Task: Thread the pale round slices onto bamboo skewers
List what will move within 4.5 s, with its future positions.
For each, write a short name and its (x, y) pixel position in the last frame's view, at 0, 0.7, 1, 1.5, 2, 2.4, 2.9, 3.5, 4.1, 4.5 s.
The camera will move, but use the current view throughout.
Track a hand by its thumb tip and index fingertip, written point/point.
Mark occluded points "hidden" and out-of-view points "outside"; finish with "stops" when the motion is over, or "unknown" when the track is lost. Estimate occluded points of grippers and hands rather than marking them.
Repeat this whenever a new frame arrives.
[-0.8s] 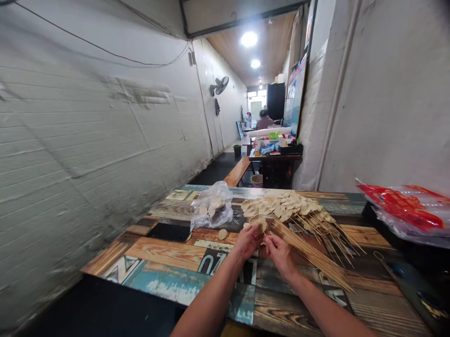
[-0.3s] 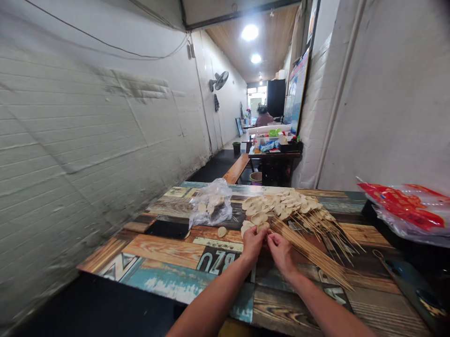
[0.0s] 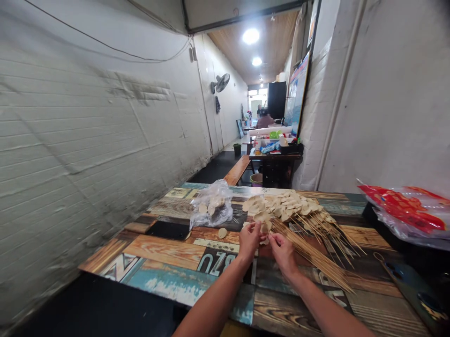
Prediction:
bamboo skewer loaded with pale slices: (266, 230) (263, 231) (276, 223) hidden hidden hidden hidden hidden hidden hidden
thin bamboo skewer: hidden hidden hidden hidden hidden hidden (278, 240) (274, 235) (267, 255) (267, 252)
pale round slice: hidden hidden hidden (247, 232) (248, 230) (251, 230) (251, 230) (251, 228) (235, 221) (239, 219)
left hand: (260, 221)/(262, 226) (253, 217)/(255, 219) (240, 218)/(242, 217) (249, 237)/(246, 230) (253, 244)/(251, 235) (250, 237)/(255, 234) (260, 249)/(261, 238) (251, 244)/(257, 239) (239, 216)/(236, 216) (240, 217)/(238, 215)
right hand: (268, 233)/(265, 242) (266, 237)/(264, 246) (278, 225)/(276, 228) (282, 223)/(282, 228) (305, 245)/(298, 250) (296, 232)/(293, 238) (277, 238)/(268, 234) (268, 234)/(270, 232) (262, 248)/(258, 246) (261, 247)/(256, 248)

